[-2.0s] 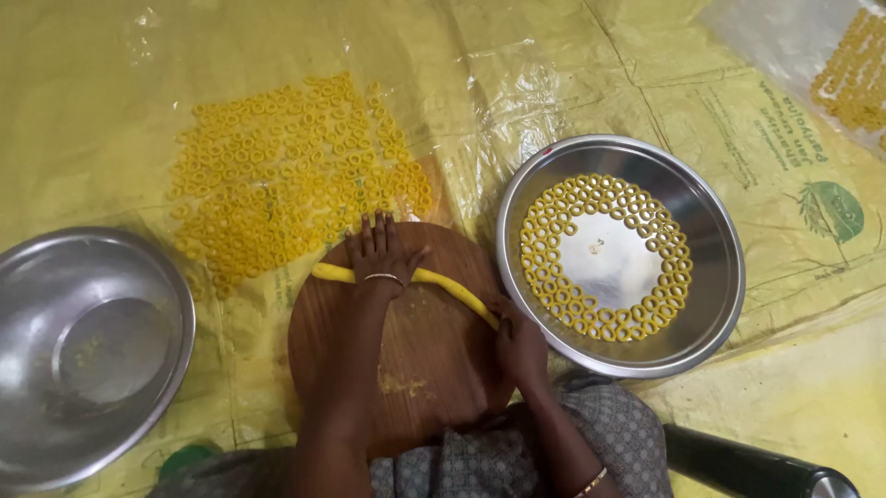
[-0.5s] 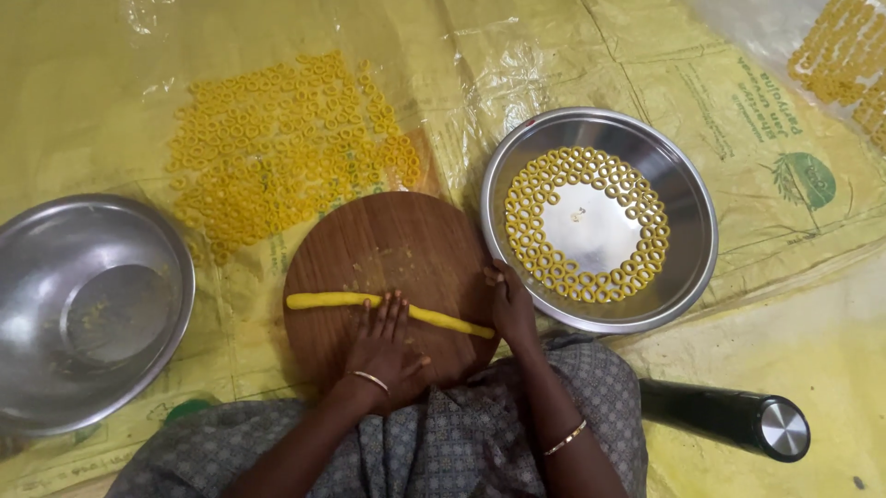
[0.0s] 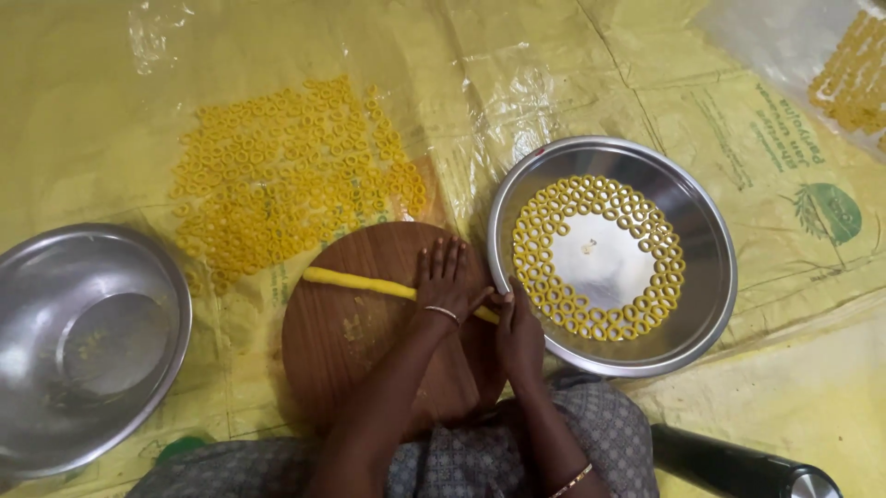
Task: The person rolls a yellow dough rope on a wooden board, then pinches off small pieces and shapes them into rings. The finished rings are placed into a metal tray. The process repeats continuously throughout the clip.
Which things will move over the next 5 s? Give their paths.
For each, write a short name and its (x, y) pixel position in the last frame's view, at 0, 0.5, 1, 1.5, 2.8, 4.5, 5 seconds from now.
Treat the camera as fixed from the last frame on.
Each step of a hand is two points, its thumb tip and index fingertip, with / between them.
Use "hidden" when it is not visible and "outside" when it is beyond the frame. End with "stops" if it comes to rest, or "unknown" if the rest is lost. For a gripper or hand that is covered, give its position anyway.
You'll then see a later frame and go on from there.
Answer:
yellow dough rope: (401, 290) (392, 334) (402, 296) (403, 320) (383, 319) (478, 313) (433, 329)
yellow dough rope piece: hidden hidden hidden hidden hidden (39, 327) (100, 344)
left hand: (489, 289)/(461, 242) (462, 398)/(441, 338) (517, 328)/(508, 284) (475, 387)/(482, 358) (397, 329)/(405, 313) outside (276, 311)/(232, 279)
right hand: (510, 298)/(513, 280) (538, 289)/(523, 280) (543, 288)/(530, 277) (541, 293)/(526, 281) (412, 355)/(412, 318) (480, 319)/(478, 293) (399, 366)/(393, 327)

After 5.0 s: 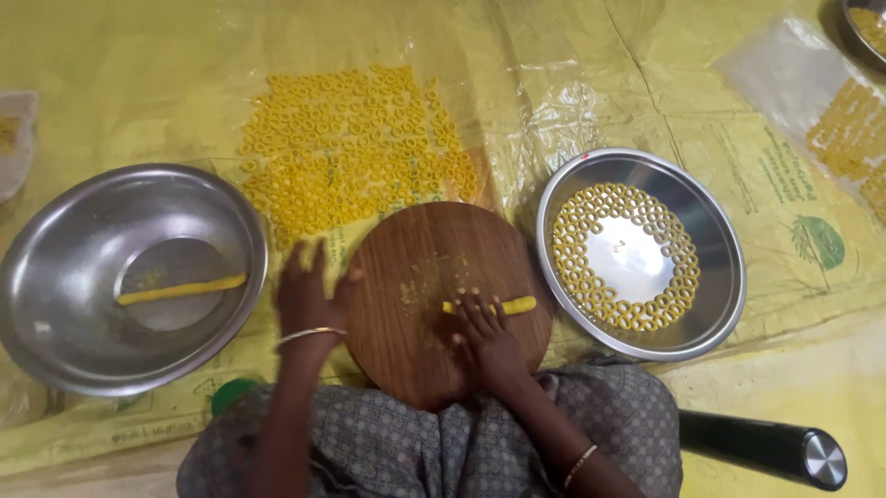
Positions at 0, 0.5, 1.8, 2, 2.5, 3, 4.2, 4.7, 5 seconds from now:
yellow dough rope: (490, 307) (480, 254) (476, 302) (475, 304) (474, 293) (474, 286) (483, 296) stops
left hand: (359, 274)/(318, 242) (407, 293)/(391, 266) (397, 288)/(385, 263) (401, 284)/(387, 263) (408, 280)/(384, 266) (405, 281)/(384, 266) (410, 275)/(390, 263) (410, 278)/(390, 265) (410, 278)/(395, 269)
right hand: (455, 340)/(454, 303) (430, 239)/(428, 207) (445, 322)/(436, 303) (437, 330)/(432, 299) (418, 327)/(412, 292) (417, 313)/(414, 281) (429, 320)/(432, 286) (432, 319)/(438, 285) (434, 315)/(441, 283)

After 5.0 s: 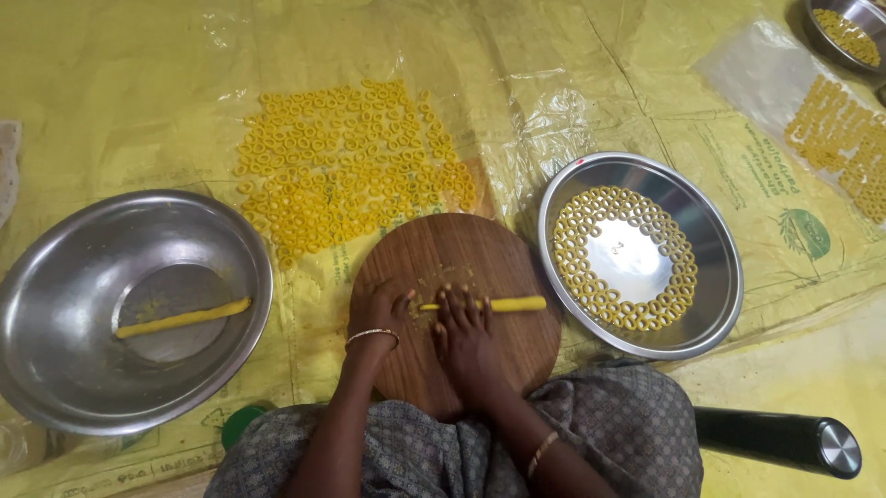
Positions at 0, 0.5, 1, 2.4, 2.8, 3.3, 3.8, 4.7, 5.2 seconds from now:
right hand: (439, 329)/(444, 296) (442, 334)/(444, 299) (445, 339)/(451, 302) (457, 338)/(461, 303) (456, 318)/(463, 283) (457, 313)/(465, 279) (462, 314)/(469, 280) (473, 333)/(479, 299) (475, 333)/(483, 299)

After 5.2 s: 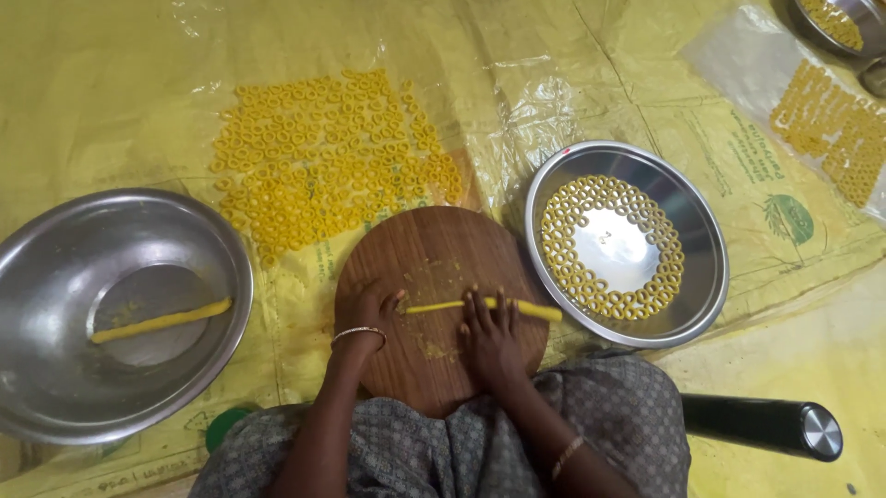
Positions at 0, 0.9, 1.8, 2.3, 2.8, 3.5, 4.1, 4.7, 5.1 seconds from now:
left hand: (402, 290)/(380, 280) (401, 290)/(380, 279) (404, 291)/(377, 279) (404, 292)/(377, 280) (403, 294)/(378, 280) (390, 299)/(392, 287) (405, 288)/(398, 269) stops
right hand: (463, 326)/(470, 292) (462, 311)/(470, 277) (471, 327)/(481, 290) (472, 329)/(483, 293) (474, 328)/(486, 293) (455, 316)/(455, 289) (409, 322)/(416, 284) (405, 328)/(406, 288) (403, 332)/(403, 289)

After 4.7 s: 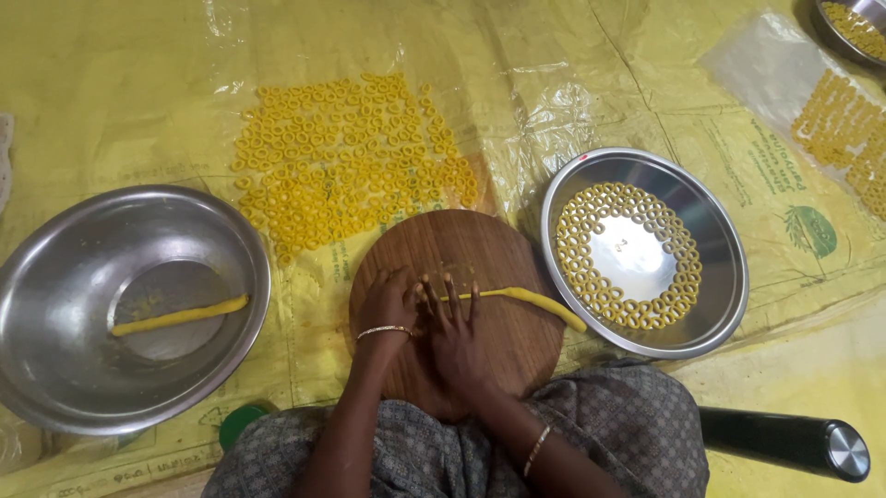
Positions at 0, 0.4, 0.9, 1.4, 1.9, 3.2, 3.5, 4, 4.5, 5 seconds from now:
yellow dough rope: (507, 292) (506, 293) (510, 293) (515, 296) (511, 297) (521, 295) (522, 296) (534, 298) (542, 299) (542, 300)
left hand: (414, 287)/(407, 267) (416, 289)/(407, 271) (412, 285)/(414, 273) (433, 305)/(432, 299) (455, 300)/(450, 309) (465, 296)/(465, 298) (467, 299)/(467, 301) (469, 306)/(465, 305) (466, 308)/(461, 303) (454, 310)/(461, 295)
right hand: (418, 329)/(420, 289) (416, 333)/(418, 290) (444, 320)/(441, 286) (493, 320)/(487, 306) (462, 323)/(460, 320) (478, 307)/(473, 302) (483, 310)/(478, 302) (480, 310)/(479, 302) (484, 309)/(480, 292) (475, 318)/(475, 302)

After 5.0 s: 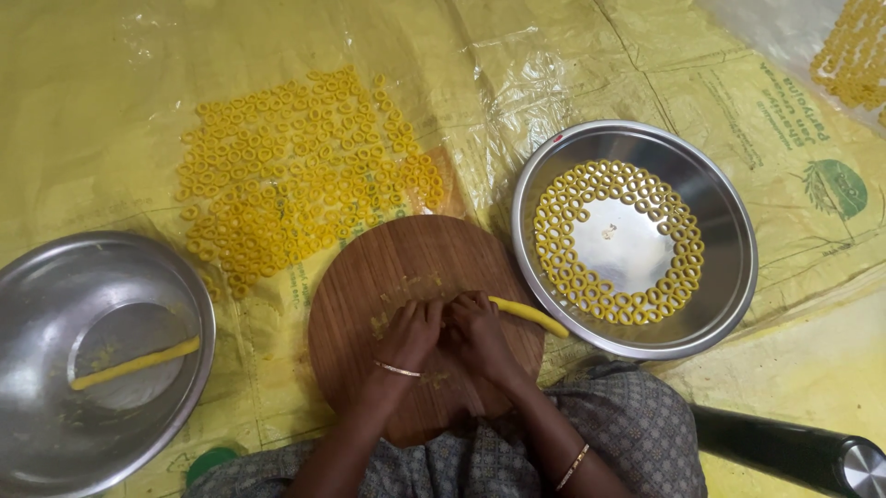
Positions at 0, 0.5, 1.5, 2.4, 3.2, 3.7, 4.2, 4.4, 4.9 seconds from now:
yellow dough rope: (518, 308) (514, 307) (508, 307) (511, 305) (511, 305) (511, 305) (492, 301) (497, 299) (491, 303)
small yellow dough ring: (428, 316) (413, 308) (433, 322) (435, 321) (431, 310) (432, 309) (396, 312) (391, 309) hidden
left hand: (427, 323)/(432, 307) (412, 307)/(410, 296) (433, 316)/(431, 313) (430, 308)/(432, 301) (427, 305)/(427, 300) (428, 302)/(426, 293) (390, 305)/(391, 304) (387, 302)/(385, 299) (397, 301)/(395, 294)
right hand: (446, 334)/(444, 317) (444, 329)/(440, 316) (442, 315)/(439, 311) (447, 309)/(440, 307) (445, 314)/(439, 305) (447, 309)/(438, 302) (495, 303)/(490, 293) (474, 321)/(472, 308) (479, 315)/(480, 298)

